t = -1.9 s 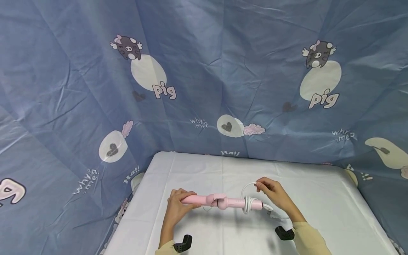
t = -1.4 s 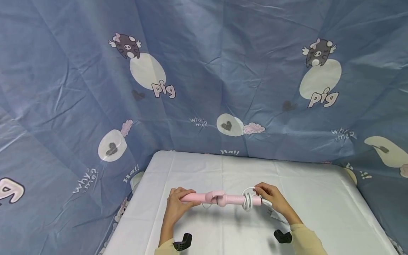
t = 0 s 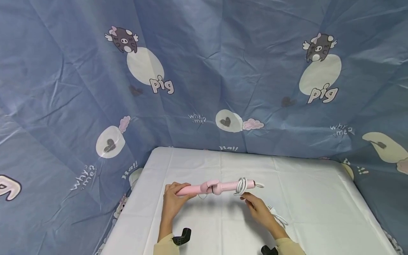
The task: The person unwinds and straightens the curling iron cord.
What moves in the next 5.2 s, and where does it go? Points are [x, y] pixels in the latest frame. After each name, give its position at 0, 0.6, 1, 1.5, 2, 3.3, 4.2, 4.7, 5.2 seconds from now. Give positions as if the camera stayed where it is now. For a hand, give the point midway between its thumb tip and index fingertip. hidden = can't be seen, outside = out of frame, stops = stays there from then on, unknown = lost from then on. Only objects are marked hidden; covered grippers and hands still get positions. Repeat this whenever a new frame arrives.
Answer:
pink curling iron: [215, 188] [216, 188] [218, 188] [218, 188] [218, 189] [218, 192] [220, 196] stops
left hand: [189, 190] [189, 189] [191, 189] [192, 189] [191, 190] [193, 191] [194, 194] stops
right hand: [238, 198] [231, 207] [231, 213] [232, 216] [231, 217] [241, 205] [245, 188] [250, 182] [250, 179]

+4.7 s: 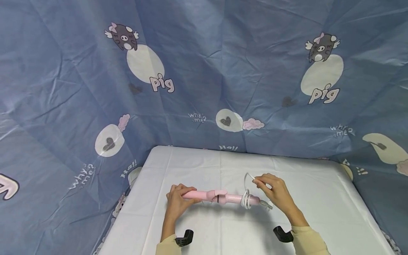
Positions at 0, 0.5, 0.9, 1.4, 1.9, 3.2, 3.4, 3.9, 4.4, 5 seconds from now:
pink curling iron: [221, 197] [219, 198] [219, 198] [217, 194] [218, 192] [219, 187] [220, 189] [221, 191] [219, 192] [220, 195]
white power cord: [247, 195] [246, 195] [246, 196] [246, 196] [246, 197] [247, 207] [247, 208] [248, 208] [248, 206] [250, 195]
left hand: [194, 195] [193, 196] [192, 195] [190, 194] [191, 193] [192, 187] [193, 188] [194, 189] [193, 191] [193, 193]
right hand: [250, 182] [251, 179] [247, 180] [242, 187] [244, 201] [233, 211] [236, 213] [238, 215] [241, 212] [247, 199]

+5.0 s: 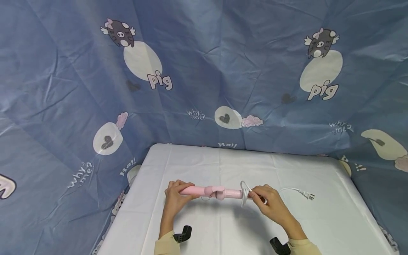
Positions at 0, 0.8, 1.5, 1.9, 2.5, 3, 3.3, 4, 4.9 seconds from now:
pink curling iron: [219, 193] [218, 196] [218, 196] [218, 194] [216, 188] [215, 186] [214, 185] [216, 187] [217, 189]
white power cord: [249, 193] [248, 192] [250, 194] [251, 195] [249, 195] [247, 195] [251, 197] [255, 211] [257, 206]
right hand: [246, 196] [248, 183] [249, 180] [248, 181] [245, 194] [241, 197] [239, 198] [239, 206] [246, 206]

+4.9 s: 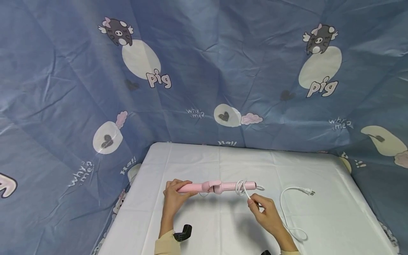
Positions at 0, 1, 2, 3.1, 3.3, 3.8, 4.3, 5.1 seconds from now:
white power cord: [256, 203] [256, 192] [258, 183] [255, 183] [255, 183] [252, 189] [251, 194] [258, 195]
right hand: [245, 204] [250, 196] [253, 183] [253, 174] [252, 174] [249, 178] [247, 187] [245, 192]

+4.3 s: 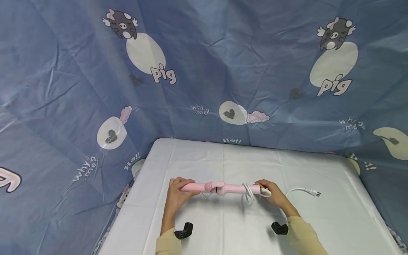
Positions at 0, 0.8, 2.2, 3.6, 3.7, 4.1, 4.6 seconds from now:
white power cord: [255, 194] [263, 195] [281, 211] [290, 204] [292, 204] [295, 198] [295, 186]
right hand: [251, 187] [249, 192] [246, 200] [249, 192] [249, 192] [253, 186] [257, 176]

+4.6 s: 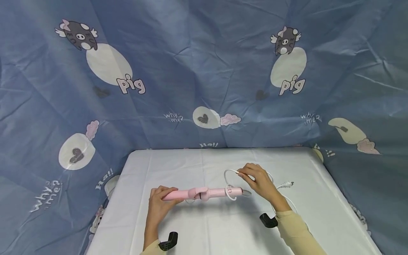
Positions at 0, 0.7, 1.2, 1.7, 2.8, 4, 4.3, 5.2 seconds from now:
pink curling iron: [203, 193] [202, 193] [200, 188] [200, 185] [200, 189] [201, 202] [200, 197] [195, 175]
white power cord: [268, 181] [258, 185] [262, 193] [266, 202] [269, 207] [255, 192] [256, 196] [263, 207]
left hand: [176, 194] [174, 195] [173, 192] [173, 191] [172, 193] [173, 200] [172, 198] [169, 181]
right hand: [233, 175] [232, 176] [228, 191] [227, 205] [227, 199] [230, 178] [229, 182] [228, 210]

